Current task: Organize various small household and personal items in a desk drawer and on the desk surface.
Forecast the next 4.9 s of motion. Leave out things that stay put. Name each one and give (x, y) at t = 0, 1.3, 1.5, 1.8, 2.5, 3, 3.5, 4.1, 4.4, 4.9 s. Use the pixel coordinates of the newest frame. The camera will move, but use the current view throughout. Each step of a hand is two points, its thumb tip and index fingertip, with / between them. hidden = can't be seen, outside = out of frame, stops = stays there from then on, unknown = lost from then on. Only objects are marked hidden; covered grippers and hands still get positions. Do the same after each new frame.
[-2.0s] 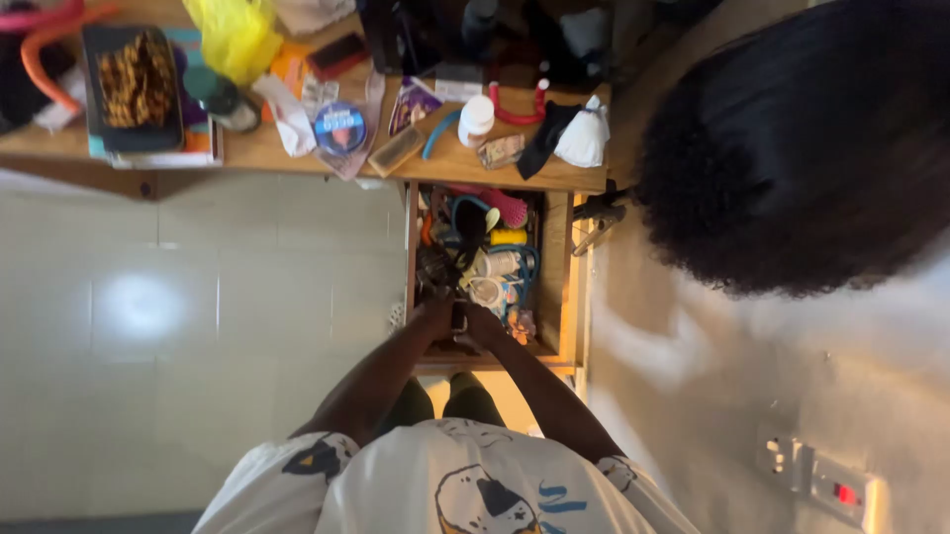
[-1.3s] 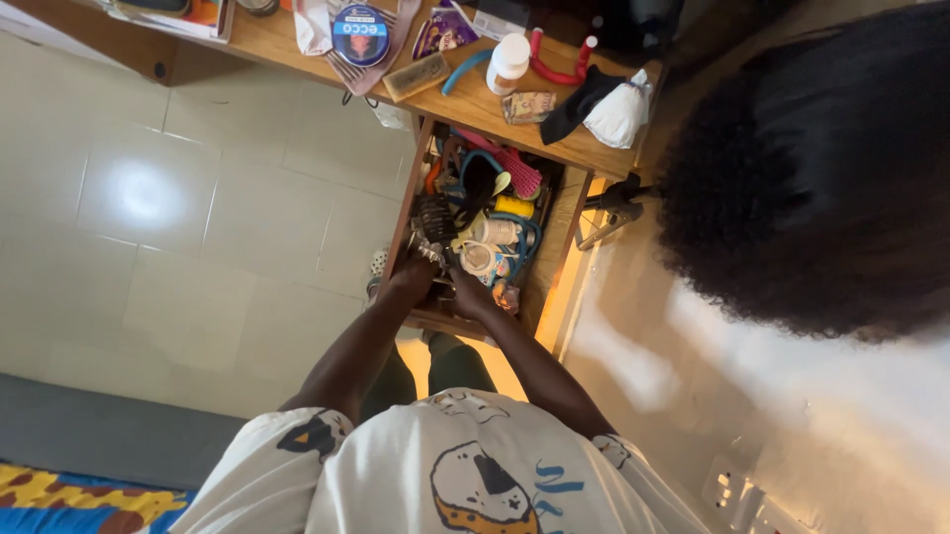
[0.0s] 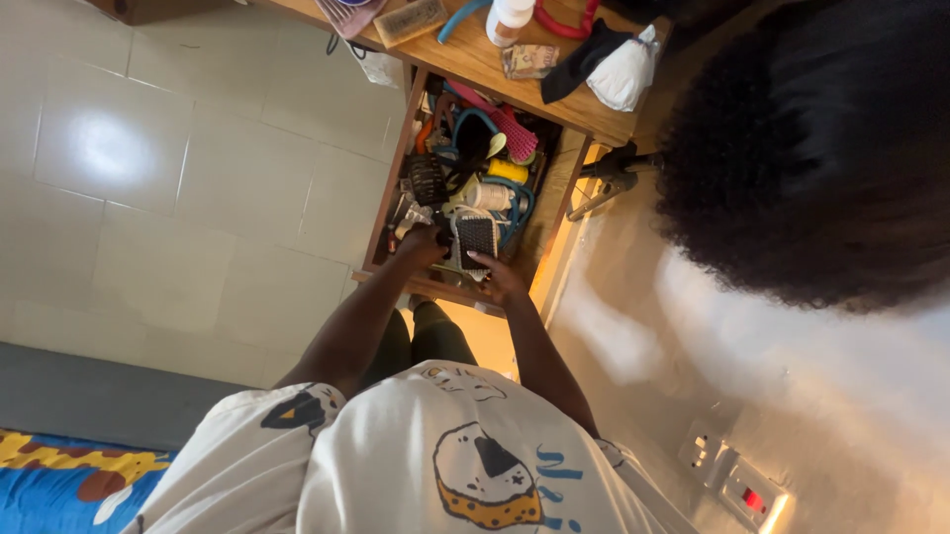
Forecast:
black vented hairbrush: (426, 184) (441, 196) (434, 178) (368, 125) outside outside outside stops
square wooden paddle brush: (475, 240) (479, 226) (474, 213) (424, 169) outside outside outside outside stops
left hand: (448, 251)/(440, 226) (468, 263)/(452, 239) (465, 254)/(438, 222) (417, 216)/(388, 179) (246, 4)/outside outside outside (231, 38)/outside (323, 179)/(318, 149) (424, 312)/(419, 290)
right hand: (473, 255)/(473, 250) (489, 240)/(478, 235) (485, 228)/(475, 220) (440, 178)/(424, 173) outside outside outside outside (357, 175)/(357, 176) (418, 290)/(416, 288)

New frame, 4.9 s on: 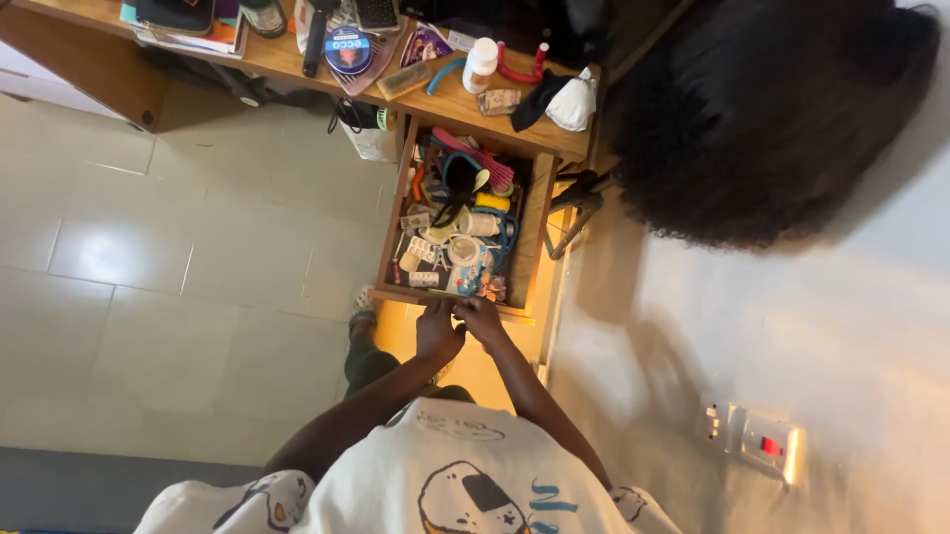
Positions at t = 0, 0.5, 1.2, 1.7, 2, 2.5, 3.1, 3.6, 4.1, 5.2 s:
pink detangling brush: (487, 163) (487, 163) (487, 163) (446, 142) (446, 149) (436, 159) (450, 186) (459, 193) (459, 180) (273, 307)
black hairpiece with blue flexi rod: (460, 174) (460, 174) (460, 174) (423, 160) (425, 172) (425, 188) (447, 211) (433, 211) (430, 208) (313, 305)
left hand: (463, 325)/(456, 304) (430, 260)/(429, 235) (407, 135)/(407, 99) (413, 147)/(423, 109) (411, 148)/(417, 128) (408, 169)/(401, 140) (418, 190)/(416, 186) (424, 221)/(417, 196) (417, 270)/(410, 223) (172, 359)/(108, 349)
right hand: (455, 309)/(454, 309) (448, 254)/(444, 252) (398, 194)/(400, 194) (394, 196)/(395, 195) (400, 196)/(400, 196) (404, 197)/(409, 192) (412, 183)/(418, 189) (419, 191)/(429, 185) (414, 216)/(421, 213) (229, 410)/(226, 369)

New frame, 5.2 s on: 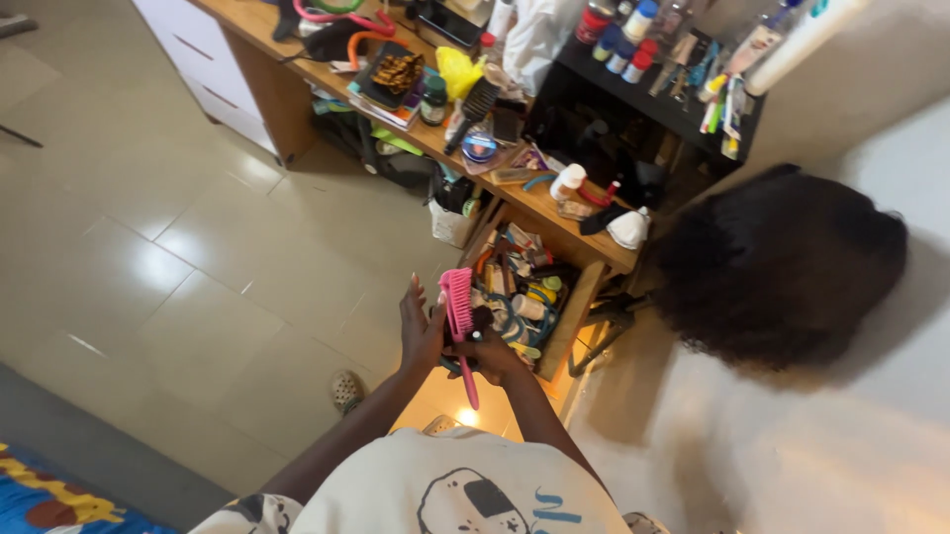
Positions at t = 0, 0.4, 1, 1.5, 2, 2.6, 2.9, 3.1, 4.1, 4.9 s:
pink detangling brush: (460, 314) (344, 266) (163, 188) (119, 91) outside outside outside outside outside outside
black hairpiece with blue flexi rod: (475, 329) (374, 292) (224, 223) (199, 131) (185, 2) outside outside outside outside outside
left hand: (442, 302)/(412, 278) (378, 270)/(369, 254) (219, 197)/(219, 192) (167, 118)/(183, 121) outside (93, 1)/(134, 23) outside outside outside outside
right hand: (451, 349)/(452, 327) (359, 318)/(358, 292) (217, 236)/(219, 233) (201, 140)/(200, 143) (198, 13)/(206, 13) outside outside outside outside outside

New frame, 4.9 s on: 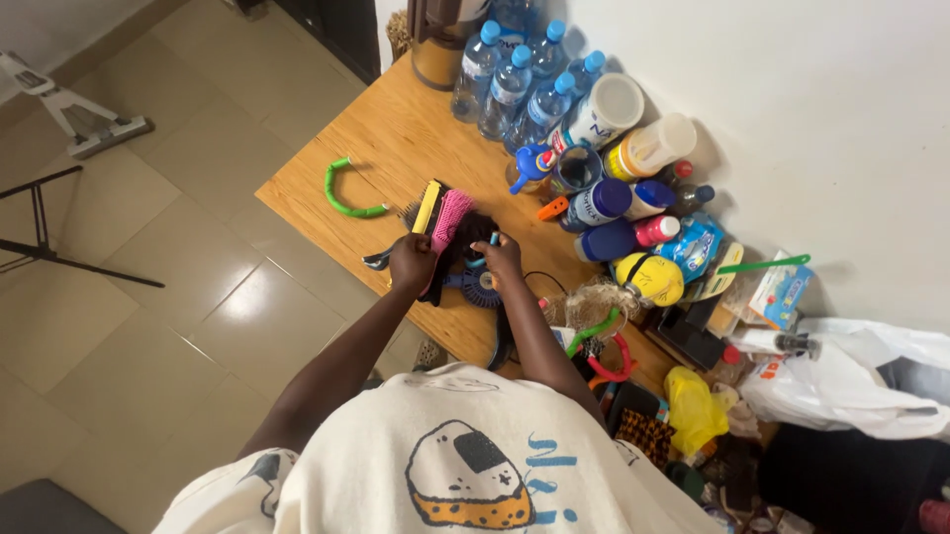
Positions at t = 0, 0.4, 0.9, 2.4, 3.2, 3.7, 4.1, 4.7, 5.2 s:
black hairpiece with blue flexi rod: (475, 240) (481, 235) (500, 244) hidden hidden hidden hidden hidden hidden
left hand: (432, 249)/(426, 241) (425, 246)/(418, 231) (473, 308)/(471, 297) outside outside outside outside outside outside
right hand: (473, 243)/(486, 234) (489, 238)/(508, 225) (478, 306)/(501, 298) outside outside outside outside outside outside

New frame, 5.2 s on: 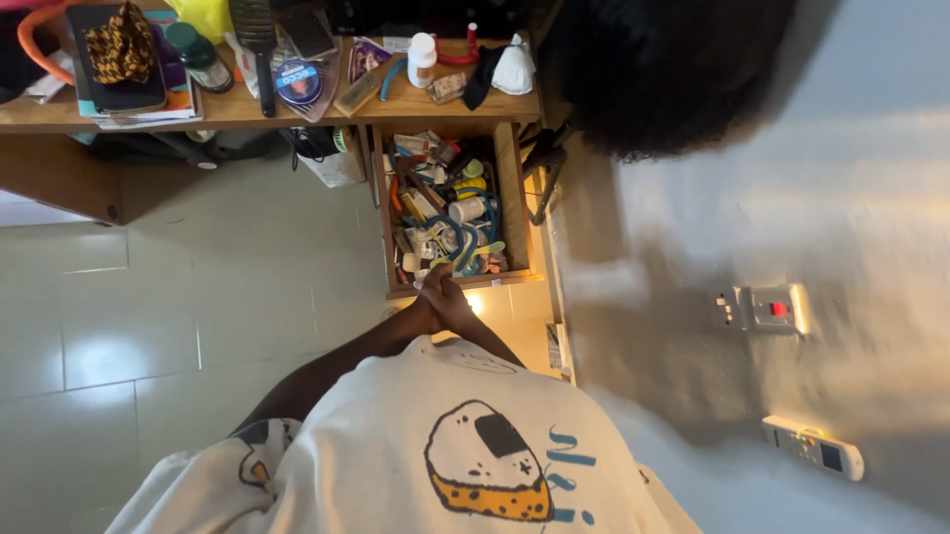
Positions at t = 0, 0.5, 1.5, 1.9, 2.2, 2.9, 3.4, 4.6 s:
orange and blue flexi rods: (395, 194) (395, 194) (395, 194) hidden hidden hidden hidden (422, 199)
left hand: (457, 334)/(453, 297) (412, 254)/(426, 265) (421, 200)/(399, 192) (409, 150)/(402, 130) (408, 158)/(401, 149) (411, 165)/(400, 134) (414, 185)/(404, 153) (412, 196)/(408, 192)
right hand: (419, 283)/(422, 279) (390, 253)/(395, 267) (422, 194)/(429, 201) (412, 166)/(407, 149) (393, 134)/(395, 125) (410, 176)/(401, 150) (419, 194)/(406, 150) (417, 209)/(414, 171)

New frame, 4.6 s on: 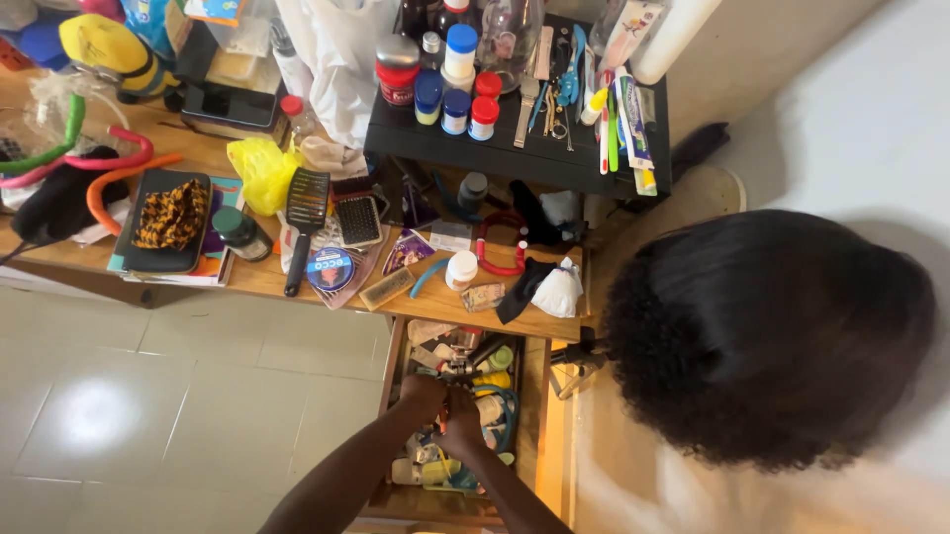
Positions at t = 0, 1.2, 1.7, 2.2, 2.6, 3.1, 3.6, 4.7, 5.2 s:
orange and blue flexi rods: (442, 418) outside outside outside outside outside outside outside outside
bunch of brown and blue combs: hidden (452, 515) outside outside outside outside outside outside outside
left hand: (432, 415)/(430, 408) outside/(461, 531) outside outside outside outside outside outside outside
right hand: (432, 435)/(444, 389) outside outside outside outside outside outside outside outside

